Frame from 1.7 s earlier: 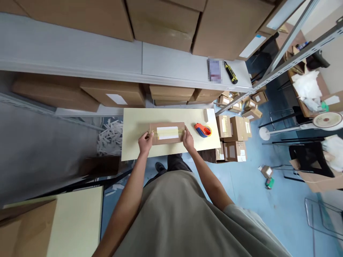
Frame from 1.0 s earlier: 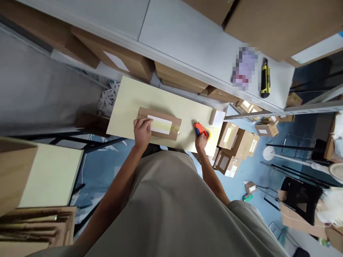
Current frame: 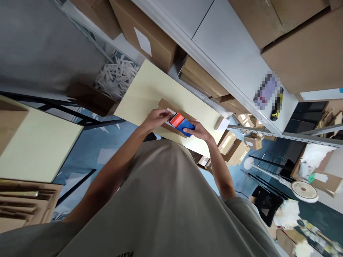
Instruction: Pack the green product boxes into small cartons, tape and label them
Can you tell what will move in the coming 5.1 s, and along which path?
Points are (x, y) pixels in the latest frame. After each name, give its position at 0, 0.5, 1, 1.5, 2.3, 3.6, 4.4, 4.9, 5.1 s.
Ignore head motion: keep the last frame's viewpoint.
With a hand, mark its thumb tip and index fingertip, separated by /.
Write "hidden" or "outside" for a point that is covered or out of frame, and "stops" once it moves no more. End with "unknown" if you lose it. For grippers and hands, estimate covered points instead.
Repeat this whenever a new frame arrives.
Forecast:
small brown carton: (173, 118) (173, 118) (173, 118) (172, 117) (175, 120) (180, 104) (179, 110) stops
orange and blue tape dispenser: (182, 125) (174, 122) (172, 120) (189, 129) (211, 139) (208, 136) (206, 135) (199, 149) (193, 155)
left hand: (175, 115)/(173, 117) (155, 107)/(154, 109) (156, 107)/(153, 109) (159, 108)/(154, 103) (162, 110)/(158, 108) (161, 113)/(157, 106) (175, 132)/(171, 128) (189, 151)/(186, 147) (186, 156)/(183, 153)
right hand: (182, 130)/(184, 129) (173, 127)/(182, 130) (168, 124)/(180, 129) unknown

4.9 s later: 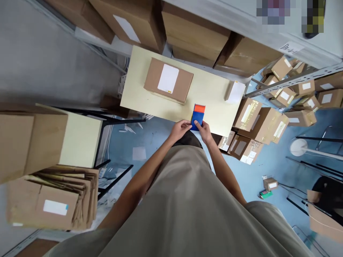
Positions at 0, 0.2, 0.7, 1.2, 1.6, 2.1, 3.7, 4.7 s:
small brown carton: (168, 81) (168, 81) (168, 81) (168, 81) (168, 81) (168, 81) (165, 75) (170, 79)
orange and blue tape dispenser: (198, 117) (191, 125) (183, 141) (188, 144) (190, 145) (188, 145) (202, 112) (212, 115)
left hand: (191, 125)/(189, 123) (188, 132)/(186, 130) (179, 137)/(179, 130) (183, 135)/(183, 135) (185, 139)/(185, 137) (183, 136)/(182, 136) (185, 90)/(182, 88) (174, 99)/(162, 84)
right hand: (194, 120)/(192, 124) (188, 127)/(186, 129) (184, 145)/(185, 138) (190, 149)/(191, 145) (193, 149)/(195, 145) (191, 150)/(192, 141) (197, 117)/(202, 114) (206, 120)/(210, 118)

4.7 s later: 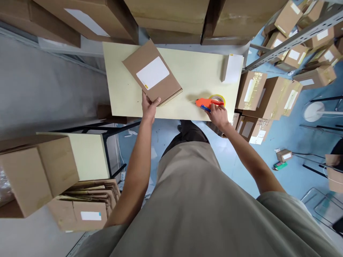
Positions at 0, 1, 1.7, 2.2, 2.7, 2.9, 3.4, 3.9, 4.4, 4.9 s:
small brown carton: (153, 74) (150, 85) (145, 88) (146, 93) (145, 89) (145, 89) (132, 75) (132, 75) (143, 89) (146, 91)
orange and blue tape dispenser: (211, 104) (162, 109) (193, 101) (193, 101) (182, 89) (185, 79) outside outside outside outside
left hand: (164, 95)/(147, 81) (174, 87)/(156, 70) (168, 102)/(157, 76) (161, 116)/(162, 92) (160, 118)/(163, 94) (162, 113)/(162, 92) (169, 6)/outside (164, 46)/(149, 5) (159, 107)/(156, 96) (138, 64)/(128, 53)
right hand: (205, 109)/(209, 106) (162, 117)/(160, 114) (189, 107)/(194, 103) (194, 109)/(193, 99) (180, 93)/(183, 91) (180, 84)/(184, 83) outside outside (174, 115)/(174, 111) (169, 104)/(169, 103)

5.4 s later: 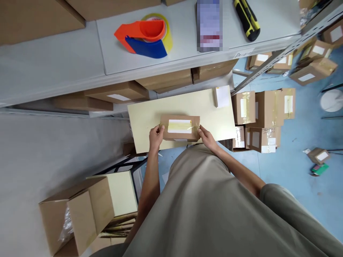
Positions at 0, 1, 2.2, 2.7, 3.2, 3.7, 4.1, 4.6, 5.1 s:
small brown carton: (180, 128) (191, 119) (189, 118) stops
white adhesive label: hidden hidden (222, 96) (225, 102) (227, 108) (223, 129) (196, 121) (186, 135) (182, 138)
left hand: (163, 125)/(164, 127) (187, 134)/(180, 124) (188, 123)/(187, 112) (210, 113)/(216, 100) (219, 117)/(222, 104) (225, 106)/(224, 107) (183, 127)/(189, 130) (174, 146)/(177, 142) (173, 148)/(176, 146)
right hand: (198, 128)/(196, 126) (208, 129)/(207, 123) (219, 90)/(216, 87) (229, 109)/(223, 109) (230, 116)/(225, 118) (224, 122)/(224, 123) (195, 109)/(200, 106) (182, 125)/(188, 118) (178, 126)/(181, 121)

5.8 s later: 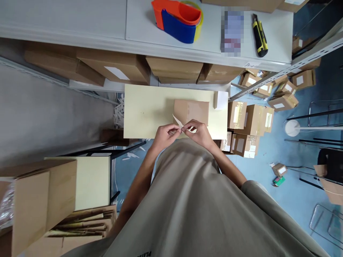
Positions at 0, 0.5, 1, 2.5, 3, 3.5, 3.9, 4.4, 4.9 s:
white adhesive label: (180, 124) (190, 118) (195, 121) (186, 128) (193, 114) (192, 113) stops
right hand: (183, 129)/(181, 132) (201, 121)/(201, 123) (201, 120)/(201, 124) (198, 131)/(195, 133) (201, 109)/(200, 110) (188, 102)/(193, 101) (187, 103)/(192, 103) (183, 99)/(190, 95) (191, 108)/(192, 100)

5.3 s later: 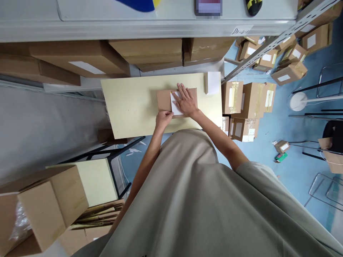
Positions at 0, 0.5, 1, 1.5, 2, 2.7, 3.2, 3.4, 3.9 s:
right hand: (170, 102)/(171, 91) (180, 101)/(183, 90) (173, 105)/(172, 95) (173, 108)/(174, 98) (180, 109)/(181, 98) (175, 112)/(176, 104) (179, 115)/(180, 106) (173, 116)/(171, 106) (177, 117)/(173, 106)

